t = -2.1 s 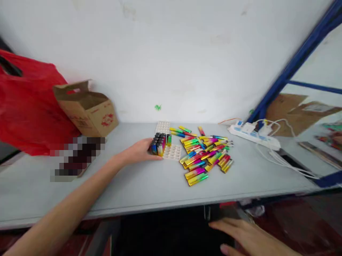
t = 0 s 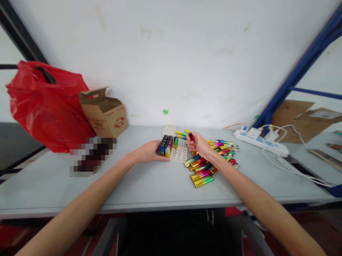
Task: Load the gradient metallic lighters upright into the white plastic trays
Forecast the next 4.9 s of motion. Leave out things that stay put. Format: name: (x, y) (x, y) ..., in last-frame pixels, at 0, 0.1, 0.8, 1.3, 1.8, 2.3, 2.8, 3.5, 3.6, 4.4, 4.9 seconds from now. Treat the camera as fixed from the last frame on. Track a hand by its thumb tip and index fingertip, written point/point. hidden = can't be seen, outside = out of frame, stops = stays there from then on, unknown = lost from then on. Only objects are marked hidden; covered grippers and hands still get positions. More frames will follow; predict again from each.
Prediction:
red and gold lighter: (192, 138) (191, 139) (182, 149) (176, 145) stops
red and gold lighter: (196, 138) (196, 138) (196, 138) (196, 138) (196, 138) (197, 136) (195, 125) (198, 134) (199, 134) (198, 133) (182, 146)
right hand: (188, 132)/(190, 141) (188, 132)/(190, 141) (179, 143)/(181, 144) (175, 146)/(179, 148) (201, 136)/(201, 135) (199, 137)/(199, 136) (197, 130)/(198, 130) (197, 127)/(194, 132) (197, 126)/(195, 134) (192, 131)/(195, 138) (180, 141)/(184, 146)

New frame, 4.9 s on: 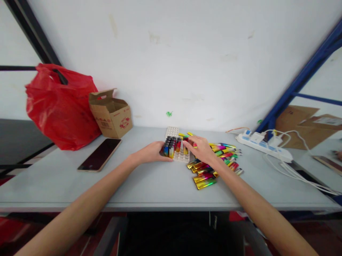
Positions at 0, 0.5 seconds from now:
red and gold lighter: (185, 148) (178, 147)
right hand: (183, 142)/(187, 148) (177, 147)/(181, 152)

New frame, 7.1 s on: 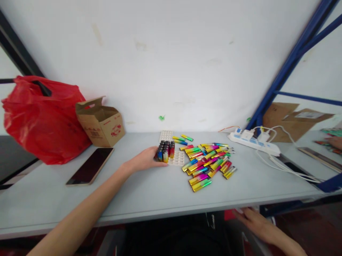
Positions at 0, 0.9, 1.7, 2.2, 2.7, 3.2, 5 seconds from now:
silver and gold lighter: hidden (220, 139) (192, 142) (188, 142) (183, 145) (173, 154) (171, 153)

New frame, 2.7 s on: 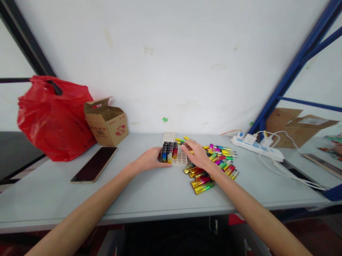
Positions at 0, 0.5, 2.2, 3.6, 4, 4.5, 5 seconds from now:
silver and gold lighter: (186, 146) (176, 155) (175, 155) (175, 155) (175, 155) hidden hidden
green and gold lighter: (187, 139) (187, 139) (195, 137) (190, 143) (179, 157) (176, 157) (174, 156)
right hand: (182, 146)/(185, 151) (177, 153)/(181, 157) (195, 132)/(196, 134) (184, 141)/(189, 148) (176, 151)/(185, 156) (174, 158)/(181, 160) (195, 143)/(195, 143)

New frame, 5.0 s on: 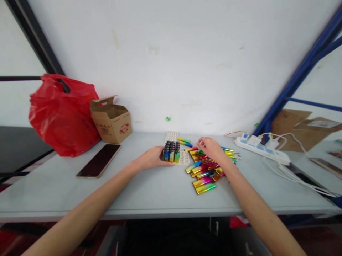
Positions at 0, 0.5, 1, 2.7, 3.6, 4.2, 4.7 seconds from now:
blue and gold lighter: hidden (207, 147) (205, 149) (194, 142) (182, 147) stops
right hand: (197, 143)/(198, 143) (207, 154)/(206, 150) (206, 152)/(208, 154) (188, 140)/(190, 147) (181, 150)/(184, 152) (187, 138)/(186, 139) (191, 140)/(190, 139)

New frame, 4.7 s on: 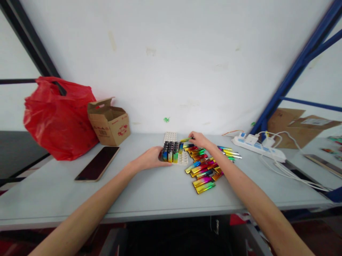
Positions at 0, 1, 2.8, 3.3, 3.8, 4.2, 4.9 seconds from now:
green and gold lighter: (186, 139) (195, 140) (181, 150) stops
right hand: (190, 141)/(189, 139) (190, 136)/(191, 145) (197, 134)/(194, 141) (198, 134)/(196, 142) (199, 133)/(198, 143) (201, 147)/(197, 145) (199, 146)/(198, 143)

